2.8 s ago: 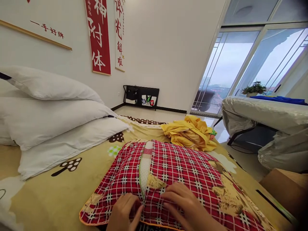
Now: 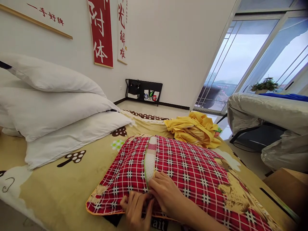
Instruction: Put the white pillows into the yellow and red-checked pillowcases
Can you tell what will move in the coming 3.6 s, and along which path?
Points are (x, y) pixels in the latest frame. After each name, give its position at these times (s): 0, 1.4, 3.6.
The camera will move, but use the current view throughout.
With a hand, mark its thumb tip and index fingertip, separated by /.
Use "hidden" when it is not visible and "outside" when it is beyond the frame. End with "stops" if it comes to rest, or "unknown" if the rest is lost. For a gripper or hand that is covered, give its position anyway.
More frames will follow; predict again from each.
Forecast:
left hand: (148, 197)/(150, 198) (150, 196)/(156, 197) (156, 213)/(152, 218)
right hand: (153, 191)/(152, 195) (152, 187)/(152, 193) (164, 163)/(164, 169)

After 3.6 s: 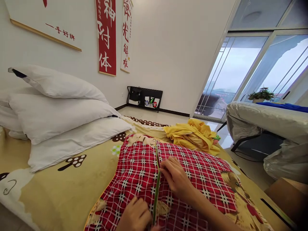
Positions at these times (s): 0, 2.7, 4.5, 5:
red-checked pillowcase with pillow inside: (171, 186) (191, 189) (175, 179) (178, 186)
left hand: (153, 217)/(149, 222) (165, 187)/(164, 192) unknown
right hand: (162, 168)/(162, 173) (191, 148)/(190, 154) (242, 167)/(242, 175) unknown

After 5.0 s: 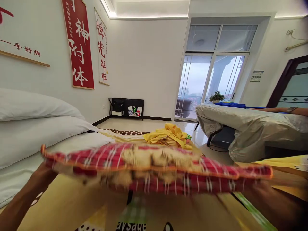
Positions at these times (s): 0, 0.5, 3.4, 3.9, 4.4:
red-checked pillowcase with pillow inside: (150, 195) (148, 208) hidden hidden hidden
yellow pillowcase: (167, 136) (167, 136) (167, 136) (161, 129) (153, 120)

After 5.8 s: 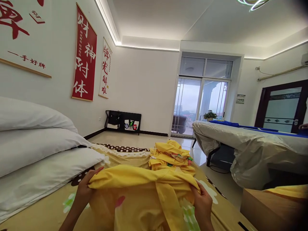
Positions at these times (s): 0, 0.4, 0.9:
yellow pillowcase: (142, 194) (146, 214) (152, 213)
left hand: (100, 179)/(103, 169) (98, 220)/(108, 208) (122, 197)/(116, 206)
right hand: (190, 182)/(190, 178) (187, 193)/(190, 203) (196, 188)/(193, 185)

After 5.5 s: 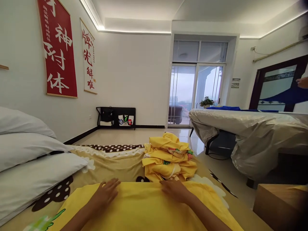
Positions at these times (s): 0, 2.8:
yellow pillowcase: (142, 209) outside
right hand: (166, 186)/(163, 181) outside

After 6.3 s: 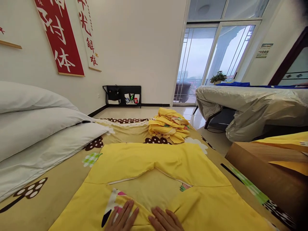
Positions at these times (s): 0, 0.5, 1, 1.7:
yellow pillowcase: (154, 186) (152, 186) (154, 172) (152, 167)
left hand: (133, 225)/(139, 208) (131, 203)/(138, 189) (153, 165)/(155, 156) (118, 151)/(117, 146)
right hand: outside/(148, 216) (149, 224)/(150, 218) (160, 189)/(156, 179) (189, 149)/(192, 144)

